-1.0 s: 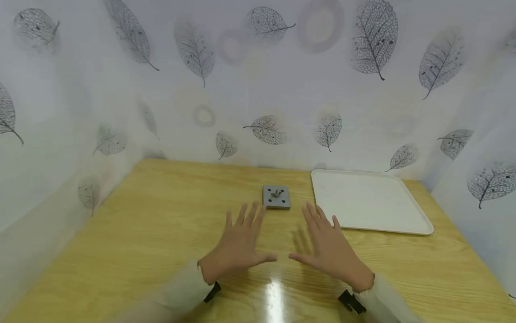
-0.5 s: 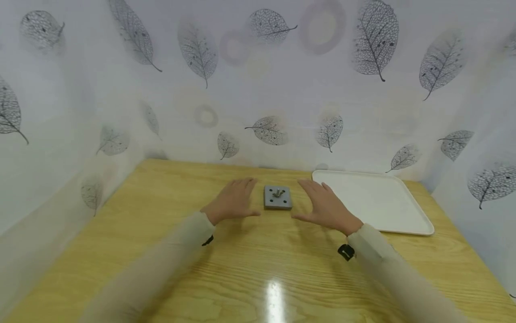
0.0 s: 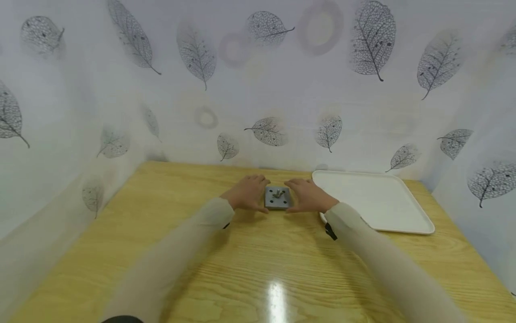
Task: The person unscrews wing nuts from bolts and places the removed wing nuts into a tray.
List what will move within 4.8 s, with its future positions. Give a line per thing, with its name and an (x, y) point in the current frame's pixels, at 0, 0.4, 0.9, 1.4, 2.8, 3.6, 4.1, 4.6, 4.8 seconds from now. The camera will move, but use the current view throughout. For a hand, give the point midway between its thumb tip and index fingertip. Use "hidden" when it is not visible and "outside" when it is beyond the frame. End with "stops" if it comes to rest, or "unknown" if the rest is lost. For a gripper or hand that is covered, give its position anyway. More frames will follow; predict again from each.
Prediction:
gray square plate with bolt: (277, 198) (278, 198) (277, 198) (277, 198) (286, 203) (285, 194) (285, 200) (290, 203) (290, 207)
metal wing nut: (278, 195) (278, 195) (277, 195) (277, 194) (286, 201) (289, 190) (293, 204) (298, 208) (298, 211)
left hand: (269, 197) (270, 198) (269, 200) (269, 201) (276, 206) (283, 191) (291, 203) (292, 211) (292, 213)
right hand: (285, 197) (283, 198) (281, 199) (281, 199) (291, 206) (287, 199) (282, 212) (284, 216) (283, 219)

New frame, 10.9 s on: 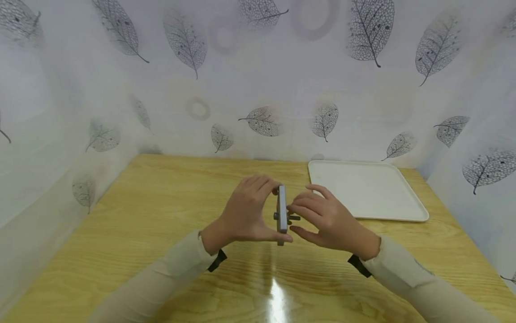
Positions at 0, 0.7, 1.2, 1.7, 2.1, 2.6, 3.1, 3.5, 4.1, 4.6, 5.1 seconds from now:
right hand: (290, 219) (290, 220) (288, 225) (288, 229) (289, 220) (291, 231) (292, 221) (291, 227) (291, 215) (289, 230) (288, 219)

